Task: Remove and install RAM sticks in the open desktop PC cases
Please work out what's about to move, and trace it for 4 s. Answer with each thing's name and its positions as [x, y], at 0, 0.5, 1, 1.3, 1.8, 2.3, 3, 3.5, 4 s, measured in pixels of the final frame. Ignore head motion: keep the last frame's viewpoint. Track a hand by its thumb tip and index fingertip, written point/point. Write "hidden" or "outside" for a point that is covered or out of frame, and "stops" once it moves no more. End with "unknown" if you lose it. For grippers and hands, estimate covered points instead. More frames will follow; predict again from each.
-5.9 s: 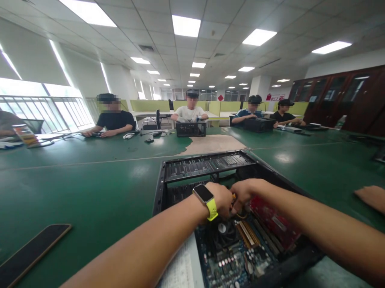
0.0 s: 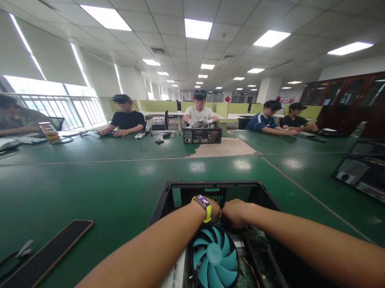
black PC case with teal fan: [217, 240] [217, 240] [217, 240] [217, 240] [217, 240] [215, 222] [206, 141] stops
green RAM stick: hidden hidden hidden hidden [133, 209] [133, 209] [121, 204] [139, 205] [161, 206]
left hand: [213, 226]/[215, 223] [216, 227]/[216, 219] [226, 217]/[221, 215] [216, 224]/[218, 213] [227, 229]/[217, 222] [183, 233]/[188, 227] [135, 214]/[145, 206] [133, 211]/[135, 201] [161, 204]/[168, 190]
right hand: [235, 229]/[229, 224] [235, 229]/[230, 225] [228, 207]/[227, 211] [225, 217]/[222, 209] [232, 236]/[233, 234] [243, 225]/[239, 204] [115, 281]/[130, 239] unknown

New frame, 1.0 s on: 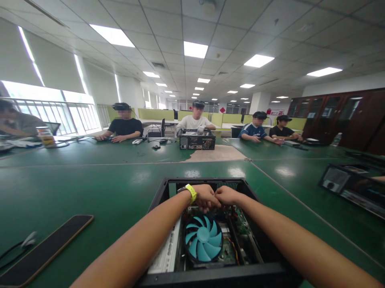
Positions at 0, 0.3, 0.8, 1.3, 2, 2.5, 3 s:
black PC case with teal fan: [209, 234] [209, 234] [209, 234] [205, 209] [195, 136] stops
green RAM stick: hidden hidden [136, 197] [136, 197] [120, 200] [138, 199] [159, 199]
left hand: [214, 206]/[211, 206] [206, 212]/[208, 204] [213, 209]/[206, 207] [178, 217]/[182, 212] [134, 208]/[143, 202] [132, 205]/[134, 198] [159, 195]/[165, 185]
right hand: [217, 199]/[216, 203] [214, 208]/[212, 202] [219, 218]/[219, 218] [228, 210]/[224, 192] [122, 250]/[133, 222] unknown

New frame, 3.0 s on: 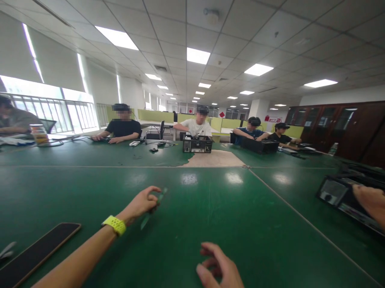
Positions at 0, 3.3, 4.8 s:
green RAM stick: [153, 208] [199, 218] [201, 198]
left hand: [154, 205]/[161, 193] [175, 232]/[179, 229] [194, 218]/[186, 223]
right hand: [197, 265]/[199, 245] [217, 223]/[210, 219] [201, 207]/[207, 213]

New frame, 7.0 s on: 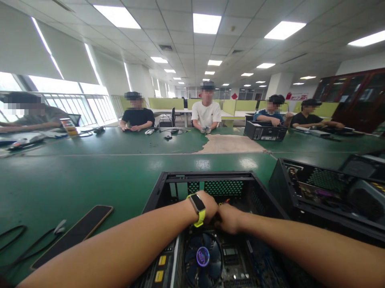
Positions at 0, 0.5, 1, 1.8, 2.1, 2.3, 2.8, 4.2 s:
black PC case with blue-centered fan: [211, 236] [211, 236] [203, 180] [214, 131] stops
black PC case with purple connector: [331, 204] [331, 204] [331, 204] [370, 218] [342, 234] [284, 233] [284, 233] [256, 206]
green RAM stick: hidden hidden hidden [244, 179] [273, 168] [297, 180] [262, 224] hidden

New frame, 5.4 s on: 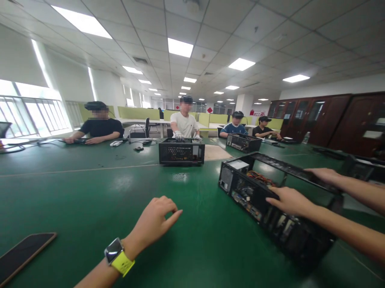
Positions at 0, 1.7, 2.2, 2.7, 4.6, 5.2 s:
black PC case with slotted metal brace: hidden [218, 217] [188, 216] [188, 216] [172, 151] [164, 144]

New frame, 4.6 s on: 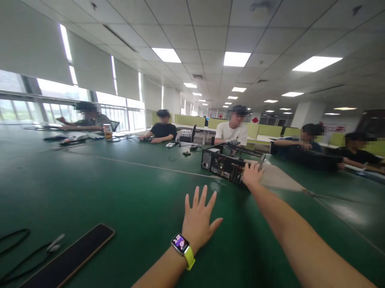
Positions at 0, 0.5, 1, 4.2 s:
black PC case with slotted metal brace: [230, 164] [276, 172] stops
left hand: [220, 216]/[215, 191] outside/[280, 255] outside outside
right hand: [244, 170]/[245, 165] outside/[241, 246] unknown

